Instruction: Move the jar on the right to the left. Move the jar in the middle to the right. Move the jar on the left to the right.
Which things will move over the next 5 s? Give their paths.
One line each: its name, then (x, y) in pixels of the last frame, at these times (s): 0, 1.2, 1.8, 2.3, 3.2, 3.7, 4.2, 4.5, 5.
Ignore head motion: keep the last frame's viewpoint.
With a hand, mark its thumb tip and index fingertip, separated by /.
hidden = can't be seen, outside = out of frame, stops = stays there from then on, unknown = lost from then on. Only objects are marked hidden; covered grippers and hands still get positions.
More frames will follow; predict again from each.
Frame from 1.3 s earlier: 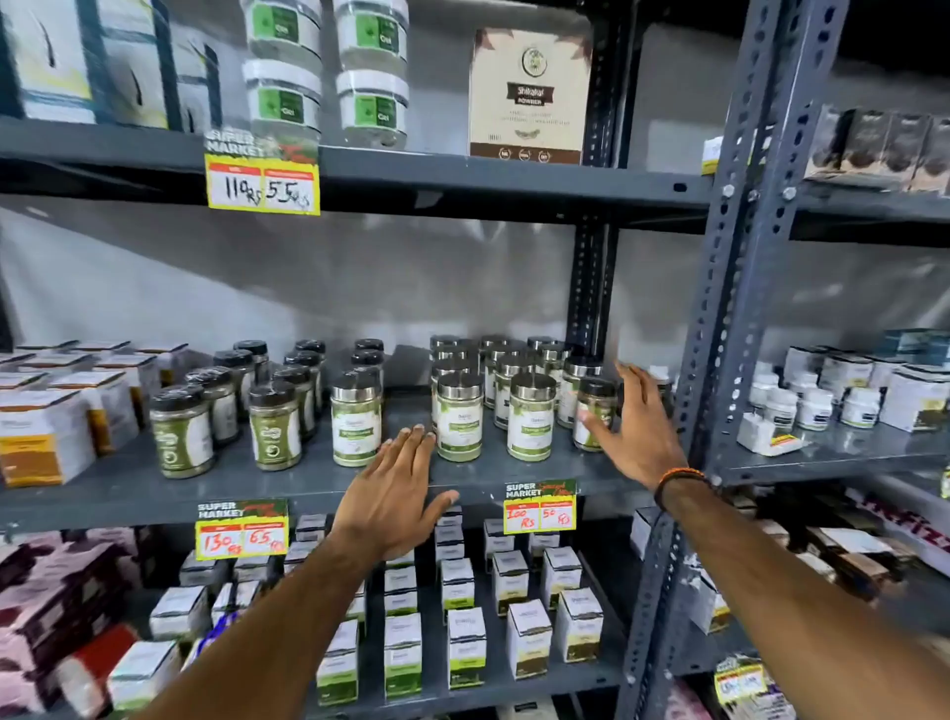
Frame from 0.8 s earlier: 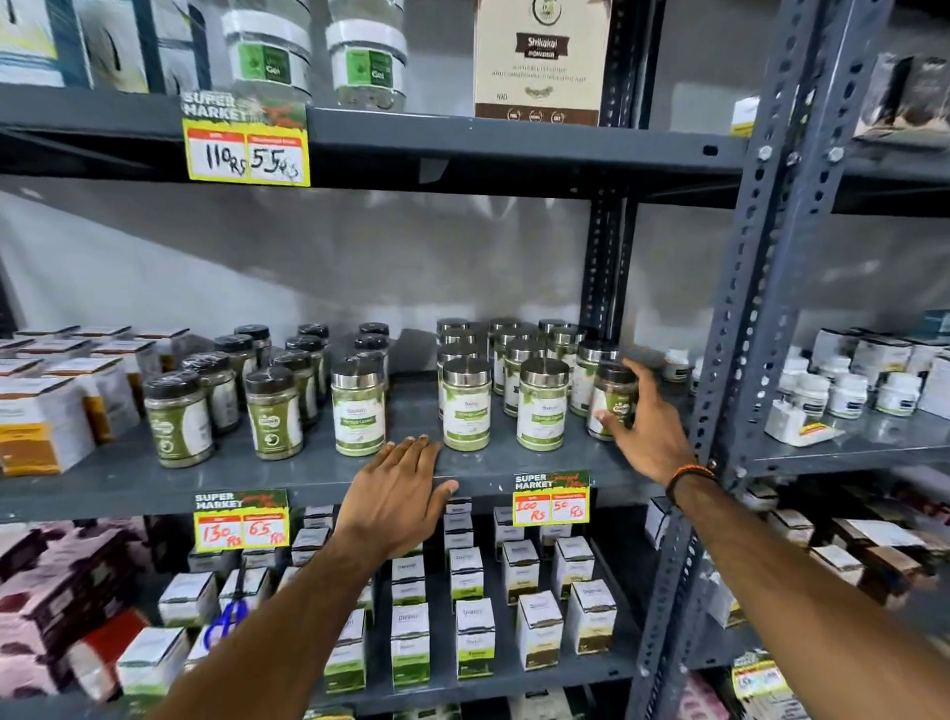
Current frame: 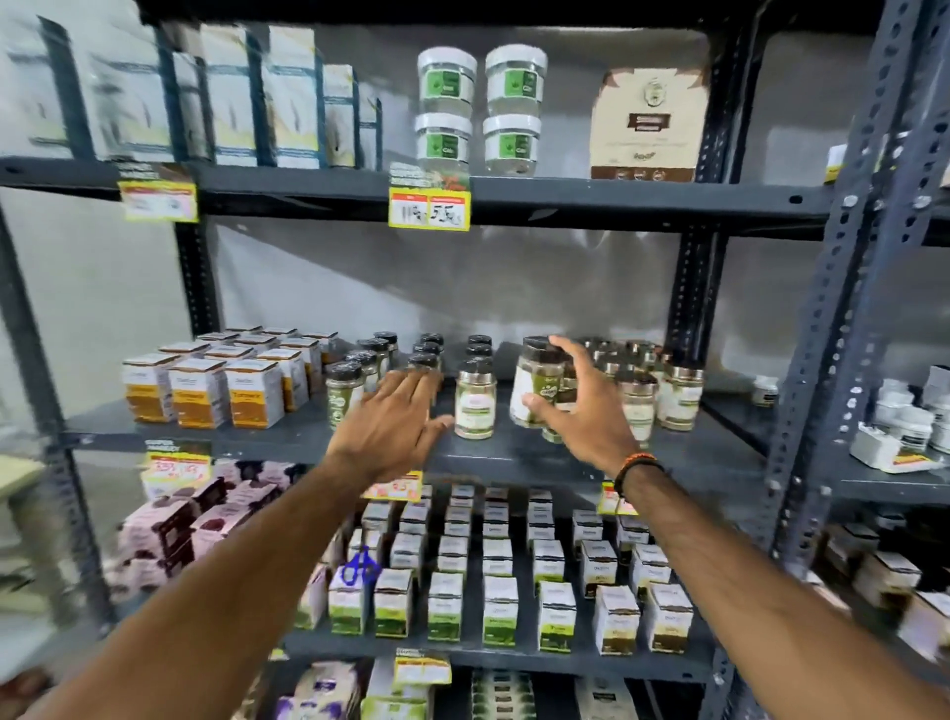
green jar with black lid: (537, 383) (434, 414) stops
silver-lidded jar with white and green label: (475, 401) (475, 401) (475, 399) (508, 380) (704, 422) (696, 421) stops
left hand: (447, 415)/(433, 374) (327, 444)/(313, 424) (328, 445)/(311, 426) (330, 418)/(311, 389) (558, 447)/(527, 419) (554, 448)/(525, 430) (552, 449)/(524, 433) (552, 449)/(525, 431) (564, 451)/(538, 414)
right hand: (524, 397)/(551, 338) (441, 413)/(480, 372) (462, 414)/(486, 363) (496, 393)/(523, 341) (696, 432)/(723, 385) (670, 443)/(727, 407) (676, 445)/(709, 434) (677, 444)/(701, 434) (681, 435)/(726, 409)

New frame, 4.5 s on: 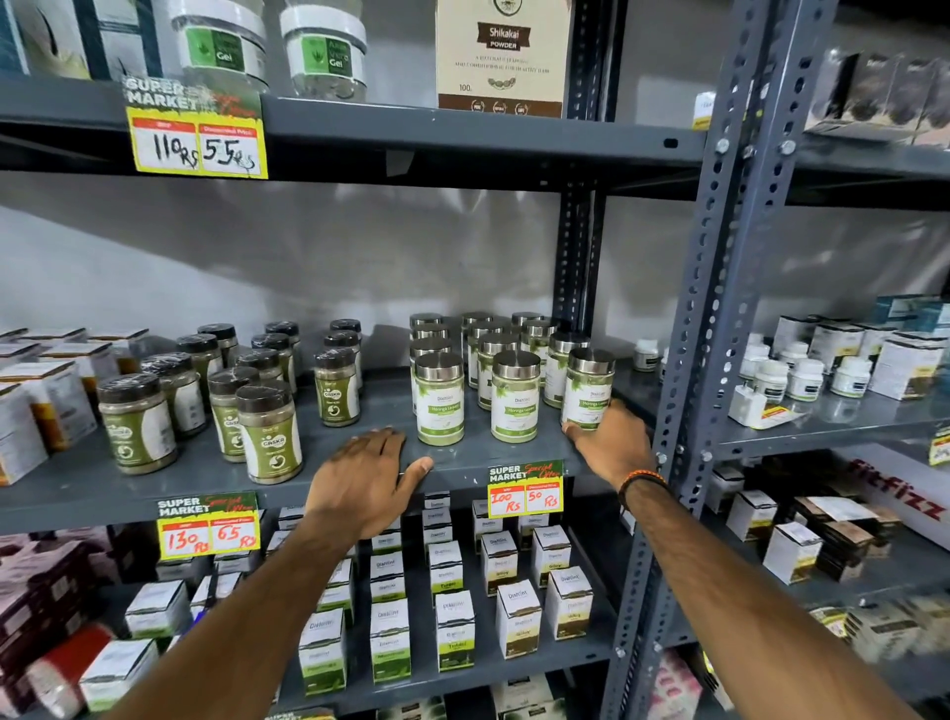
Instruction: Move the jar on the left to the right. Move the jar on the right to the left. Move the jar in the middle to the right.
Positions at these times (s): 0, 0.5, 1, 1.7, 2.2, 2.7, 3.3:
green jar with black lid: (270, 432) (270, 432) (270, 432) (269, 431) (323, 411) (333, 407) (332, 405)
left hand: (427, 457)/(398, 434) (437, 460)/(409, 414) (193, 387)/(159, 331) (107, 491)/(81, 456) (114, 493)/(95, 466) stops
right hand: (568, 427)/(591, 412) (570, 421)/(613, 385) (305, 426)/(337, 356) (247, 459)/(275, 377) (295, 445)/(360, 366) (303, 448)/(340, 437) (301, 450)/(345, 437)

